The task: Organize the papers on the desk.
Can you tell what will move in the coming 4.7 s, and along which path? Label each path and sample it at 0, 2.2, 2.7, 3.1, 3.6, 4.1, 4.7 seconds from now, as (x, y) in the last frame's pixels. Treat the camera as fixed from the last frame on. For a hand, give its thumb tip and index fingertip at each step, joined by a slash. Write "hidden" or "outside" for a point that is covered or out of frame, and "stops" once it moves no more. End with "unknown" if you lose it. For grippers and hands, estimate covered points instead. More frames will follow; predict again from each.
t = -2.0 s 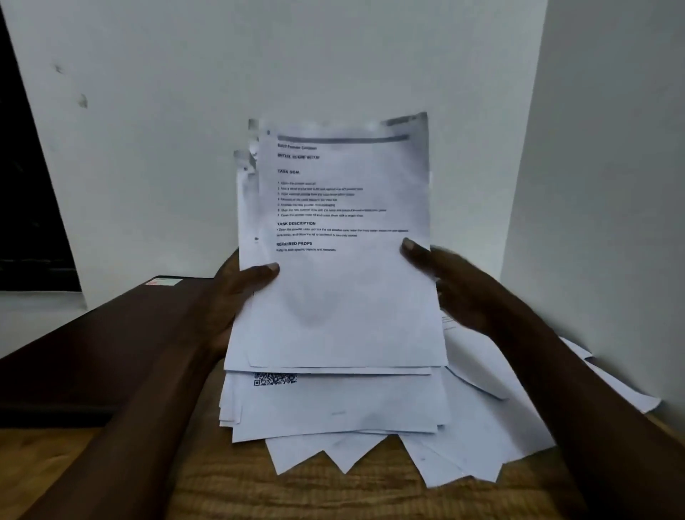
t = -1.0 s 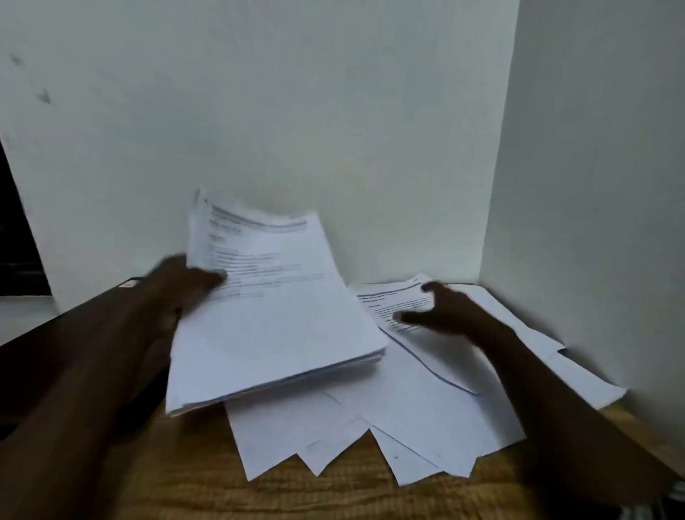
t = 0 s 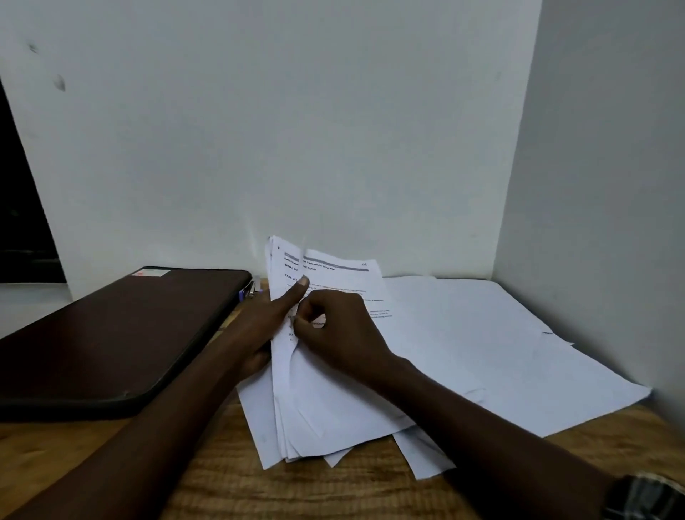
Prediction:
stack of printed papers: (326, 370) hidden (299, 355) (299, 334) (277, 356) (292, 350) (300, 348)
printed paper sheet: (444, 338) (444, 338) (453, 363) (369, 337) (274, 308) (290, 340) (297, 338)
printed paper sheet: hidden hidden hidden (396, 316) (396, 316) (396, 316) (385, 253)
right hand: (299, 318)/(303, 327) (422, 316)/(473, 295) (477, 296)/(493, 279) unknown

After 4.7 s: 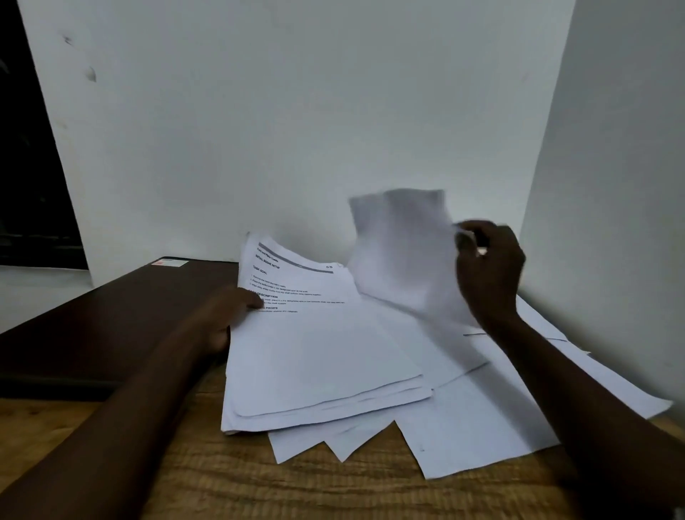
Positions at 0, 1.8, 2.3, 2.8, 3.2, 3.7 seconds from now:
stack of printed papers: (316, 343) hidden (301, 346) (282, 342) (283, 338) (300, 331)
printed paper sheet: hidden (403, 347) (366, 218) (294, 283) (289, 306) (300, 320)
right hand: (464, 241)/(458, 227) (413, 337)/(435, 323) (424, 271)/(402, 248) (363, 341)/(325, 313) (321, 369)/(297, 340) (392, 325)/(420, 306)

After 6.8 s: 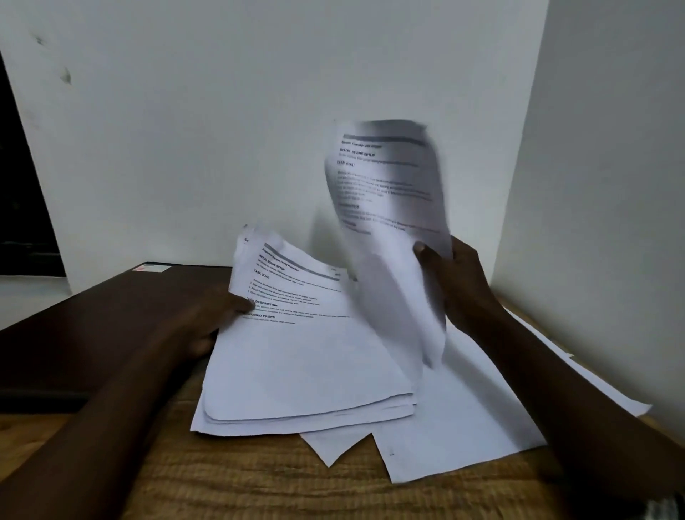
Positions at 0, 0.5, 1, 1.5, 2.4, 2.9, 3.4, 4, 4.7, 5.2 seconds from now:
stack of printed papers: (300, 348) (312, 358) (306, 353) (304, 354) (297, 349) (293, 346) (299, 349) (285, 352) (307, 361) (299, 355)
printed paper sheet: (391, 225) (387, 278) (355, 294) (304, 327) (297, 325) (293, 324) (294, 328) hidden hidden hidden
printed paper sheet: (348, 442) (348, 442) (348, 442) (348, 442) (422, 346) (417, 352) (441, 231) (285, 303) (323, 345) (294, 328)
printed paper sheet: hidden hidden hidden hidden hidden hidden (407, 307) (407, 307) (407, 307) (409, 237)
left hand: (261, 302)/(261, 298) (264, 314)/(273, 309) (258, 299)/(265, 307) (257, 308)/(260, 313) unknown
right hand: (414, 249)/(411, 246) (417, 282)/(415, 272) (376, 299)/(374, 295) (354, 309)/(371, 292) (456, 311)/(476, 309) (448, 339)/(457, 318) (529, 183)/(529, 182) (338, 349)/(295, 349) (423, 314)/(476, 295) (485, 227)/(487, 221)

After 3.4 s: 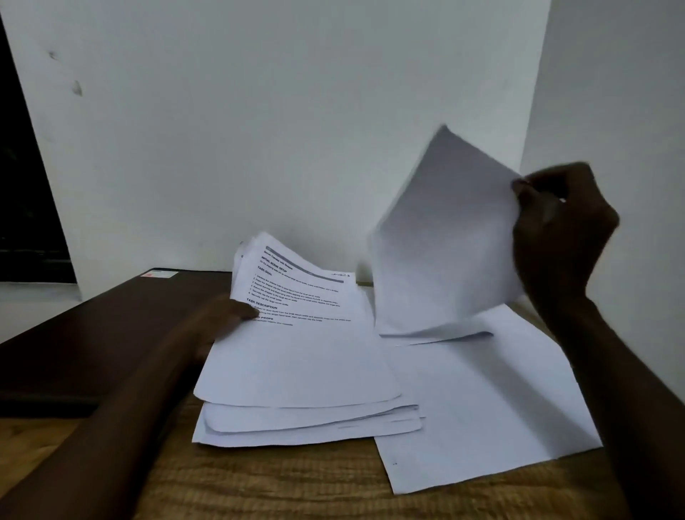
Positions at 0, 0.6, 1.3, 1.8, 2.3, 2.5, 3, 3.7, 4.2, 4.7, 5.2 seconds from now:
stack of printed papers: (305, 354) (291, 356) (313, 366) (305, 359) (290, 339) (291, 341) (307, 349) (306, 346) (304, 345) (302, 343) (288, 343)
printed paper sheet: (444, 236) (291, 308) (329, 350) (300, 332) hidden hidden hidden hidden hidden hidden hidden
printed paper sheet: (439, 335) (439, 335) (439, 335) (413, 241) (285, 312) (290, 320) (301, 328) (296, 331) (297, 326) (297, 322) hidden
printed paper sheet: hidden hidden hidden hidden (390, 307) (390, 307) (390, 307) (382, 312) (362, 296) (416, 230) (289, 304)
left hand: (249, 320)/(255, 317) (248, 294)/(259, 305) (274, 332)/(279, 324) (261, 323)/(261, 327) (281, 284)/(266, 298) (259, 305)/(275, 298) (244, 325)/(240, 321) (243, 324)/(241, 322) unknown
right hand: (533, 186)/(533, 186) (344, 353)/(302, 354) (429, 318)/(482, 298) (489, 230)/(492, 224) (376, 345)/(349, 337) (356, 368)/(337, 351) (398, 316)/(449, 304) (392, 319)/(434, 304) (396, 312)/(412, 306) (488, 226)/(485, 229) (338, 343)/(313, 338)

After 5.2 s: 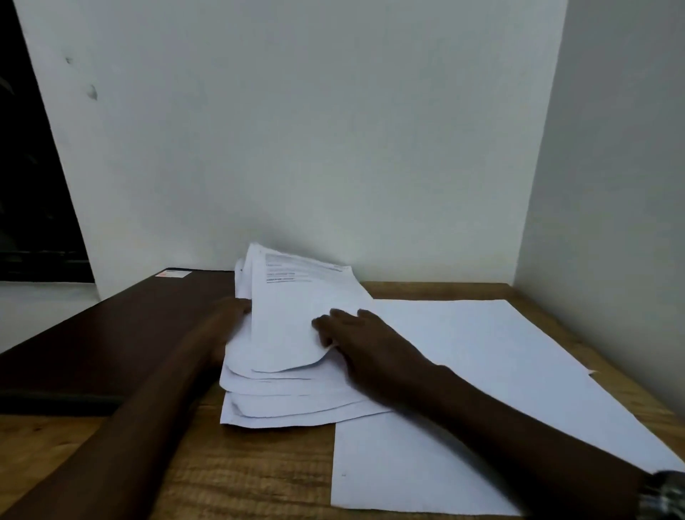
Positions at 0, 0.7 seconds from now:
printed paper sheet: (300, 306) (299, 321)
left hand: (252, 304)/(266, 300) (256, 311)/(256, 315)
right hand: (350, 343)/(325, 338) (340, 344)/(357, 279)

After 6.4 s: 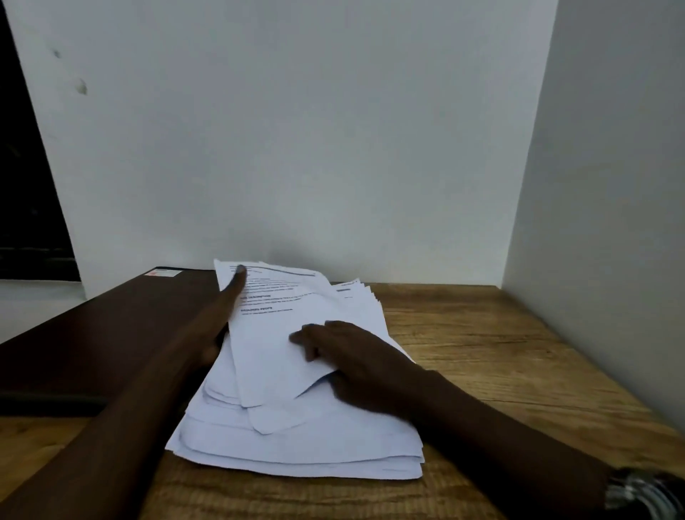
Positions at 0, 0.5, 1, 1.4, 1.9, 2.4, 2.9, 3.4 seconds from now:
stack of printed papers: (300, 375) (322, 321) (420, 129) (382, 254) (378, 210) (369, 233) (389, 248) (387, 226)
left hand: (248, 271)/(261, 290) (279, 275)/(288, 251) (385, 119)/(371, 70) (341, 185)/(332, 160) (332, 173)/(321, 159) (339, 248)/(331, 245) (337, 255)/(338, 240) (330, 221)/(332, 219)
right hand: (327, 376)/(295, 348) (382, 289)/(370, 301) (479, 166)/(486, 155) (434, 227)/(430, 204) (435, 200)/(434, 181) (410, 234)/(415, 221) (443, 221)/(443, 214) (431, 210)/(440, 192)

